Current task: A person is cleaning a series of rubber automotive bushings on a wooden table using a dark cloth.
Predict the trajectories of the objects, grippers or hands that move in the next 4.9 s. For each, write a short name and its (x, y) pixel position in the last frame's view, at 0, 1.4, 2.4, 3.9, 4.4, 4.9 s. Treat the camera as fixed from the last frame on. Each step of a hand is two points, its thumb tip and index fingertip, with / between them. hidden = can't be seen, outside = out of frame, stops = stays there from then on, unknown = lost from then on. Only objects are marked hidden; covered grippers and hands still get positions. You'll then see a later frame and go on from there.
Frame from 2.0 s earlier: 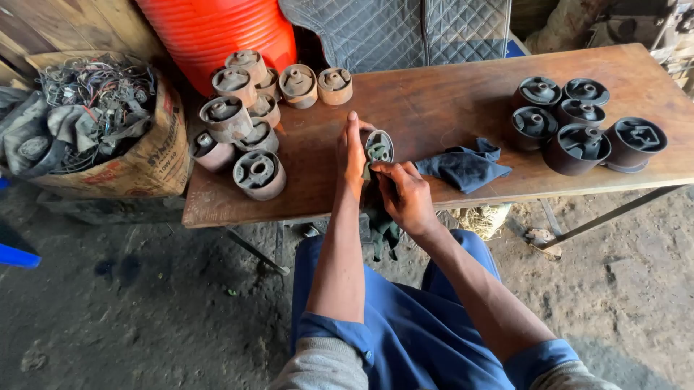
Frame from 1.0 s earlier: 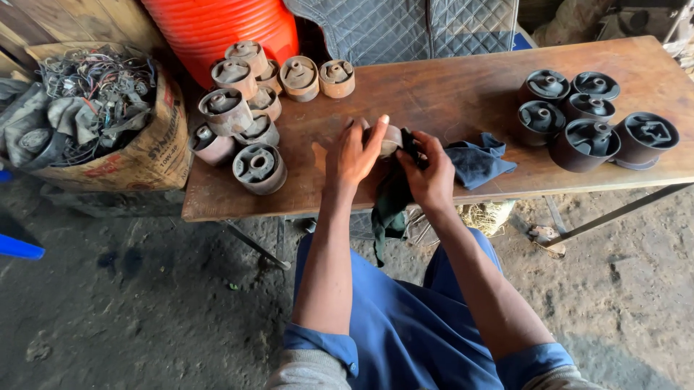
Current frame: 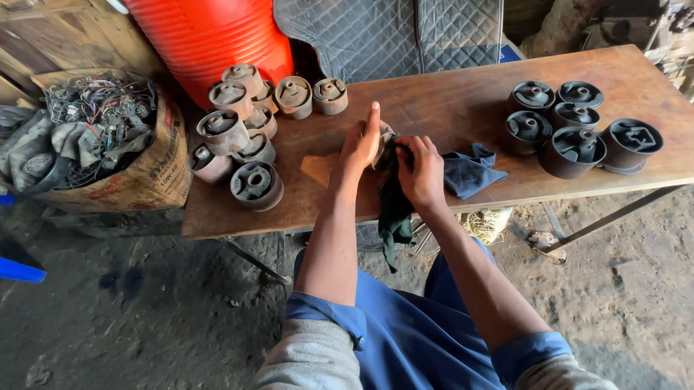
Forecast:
dark green cloth: (394, 208) (398, 203) (399, 213) (405, 208) (403, 214) (407, 220)
right hand: (398, 148)/(397, 141) (390, 136)/(382, 129) (400, 171)/(392, 162) (405, 158)/(395, 149) (396, 174)/(390, 164) (380, 164)/(373, 155)

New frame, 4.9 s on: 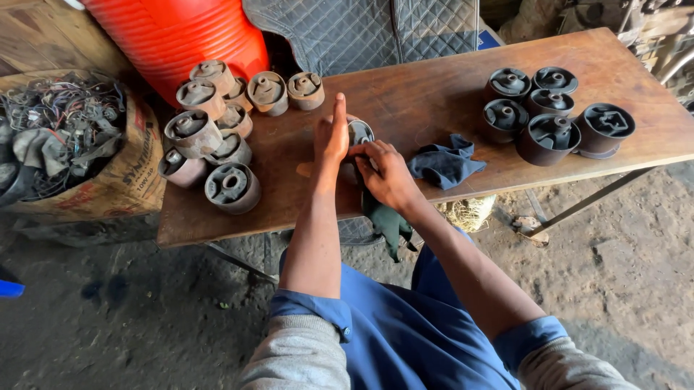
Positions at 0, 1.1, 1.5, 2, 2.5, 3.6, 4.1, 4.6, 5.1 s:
dark green cloth: (386, 217) (373, 217) (368, 218) (371, 226) (373, 217) (369, 205) (370, 217) (378, 199) (379, 216)
right hand: (356, 161)/(349, 152) (371, 168)/(361, 163) (355, 160)/(348, 157) (358, 168)/(348, 155) (368, 172)/(365, 164) (369, 121)/(376, 120) (366, 159)/(365, 153) (392, 127)/(397, 123) (363, 138)/(376, 143)

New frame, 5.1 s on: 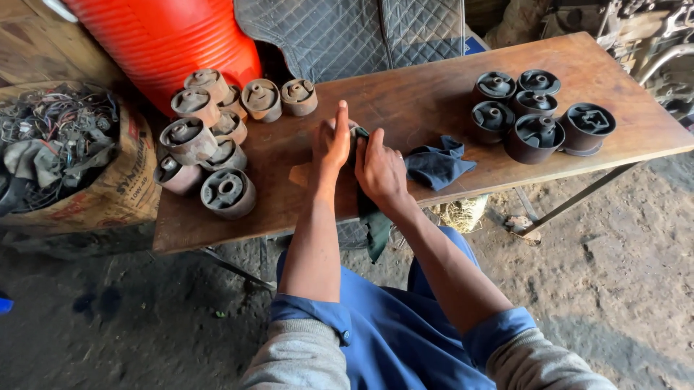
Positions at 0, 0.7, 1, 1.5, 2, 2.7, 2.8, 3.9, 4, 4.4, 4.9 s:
left hand: (348, 100)/(359, 130) (343, 99)/(344, 126) (348, 97)/(347, 125) (347, 96)/(357, 125) (332, 111)/(354, 122) (332, 96)/(349, 117) (334, 96)/(350, 119) (346, 97)/(359, 116) (346, 99)/(355, 116) (342, 96)/(354, 112) (334, 106)/(362, 124)
right hand: (356, 141)/(369, 146) (359, 142)/(362, 143) (359, 153)/(356, 142) (361, 170)/(364, 166) (360, 164)/(365, 158) (363, 147)/(355, 134) (363, 150)/(352, 136) (361, 162)/(351, 151) (361, 157)/(354, 153) (357, 151)/(359, 147) (354, 153)/(372, 155)

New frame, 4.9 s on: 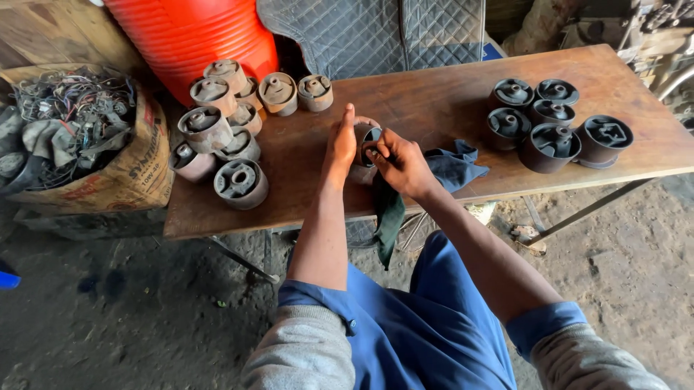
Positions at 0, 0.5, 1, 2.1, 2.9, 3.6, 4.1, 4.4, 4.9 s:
dark green cloth: (388, 214) (392, 197) (394, 219) (393, 213) (436, 183) (456, 150) (453, 163) (476, 133) (466, 139)
dark blue cloth: (454, 167) (454, 167) (454, 167) (454, 167) (454, 167) (476, 167) (491, 168) (486, 107) (469, 113)
left hand: (351, 105)/(377, 125) (354, 107)/(379, 123) (357, 110)/(380, 126) (364, 111)/(385, 128) (364, 117)/(372, 123) (366, 115)/(385, 129) (368, 114)/(383, 128) (362, 118)/(382, 135) (363, 118)/(376, 131)
right hand: (368, 154)/(387, 157) (404, 130)/(416, 133) (373, 141)/(387, 133) (389, 162)/(396, 159) (431, 115)/(432, 87) (483, 143)/(491, 129) (471, 117)/(498, 122) (491, 65)/(523, 56) (482, 107)/(502, 70)

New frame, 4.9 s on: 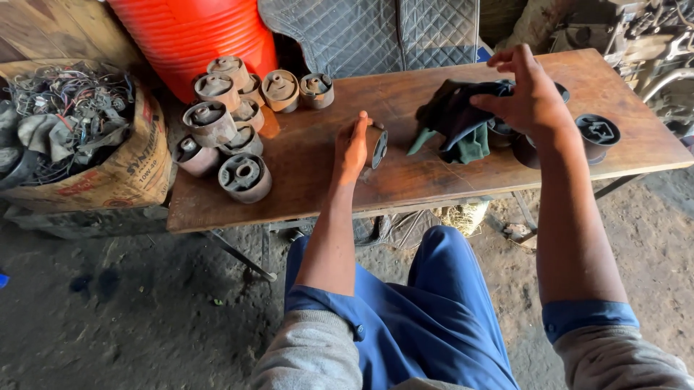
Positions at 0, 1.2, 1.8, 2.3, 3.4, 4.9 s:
dark blue cloth: (464, 106) (416, 117) (388, 138) (376, 135) (397, 158) (372, 124)
left hand: (362, 113)/(374, 127) (362, 116)/(369, 123) (388, 152)/(370, 134) (388, 147)/(373, 132) (394, 148)/(374, 130) (387, 151)/(370, 132)
right hand: (475, 103)/(494, 68) (417, 114)/(418, 101) (388, 127)/(377, 111) (374, 123)/(374, 127) (374, 115)/(377, 132) (379, 112)/(375, 118)

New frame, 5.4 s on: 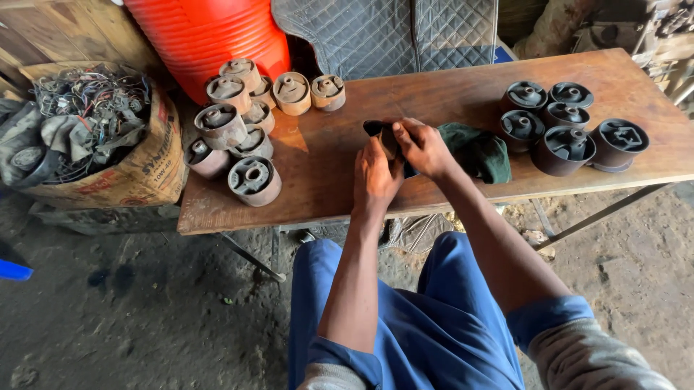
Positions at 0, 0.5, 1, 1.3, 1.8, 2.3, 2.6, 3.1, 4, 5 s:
round metal and rubber bushing: (389, 145) (391, 163) (393, 149) (390, 149) (391, 161) (390, 160) (387, 153) (391, 155) (394, 172) (396, 144)
dark blue cloth: (399, 152) (384, 138) (406, 155) (399, 150) (384, 136) (385, 135) (385, 130) (401, 159) (389, 158) (449, 149)
left hand: (399, 160)/(382, 141) (397, 168)/(381, 141) (402, 158)/(379, 138) (400, 164)/(376, 140) (395, 161)/(377, 139) (397, 163)/(374, 135) (380, 158)/(384, 132) (403, 158)/(375, 141) (395, 176)/(384, 150) (410, 158)/(377, 132)
right hand: (390, 123)/(386, 129) (393, 161)/(381, 145) (393, 120)/(391, 128) (396, 124)/(391, 132) (397, 154)/(382, 136) (395, 159)/(386, 138) (385, 138)/(385, 119) (386, 126)/(394, 138) (399, 178)/(391, 168) (481, 120)/(466, 116)

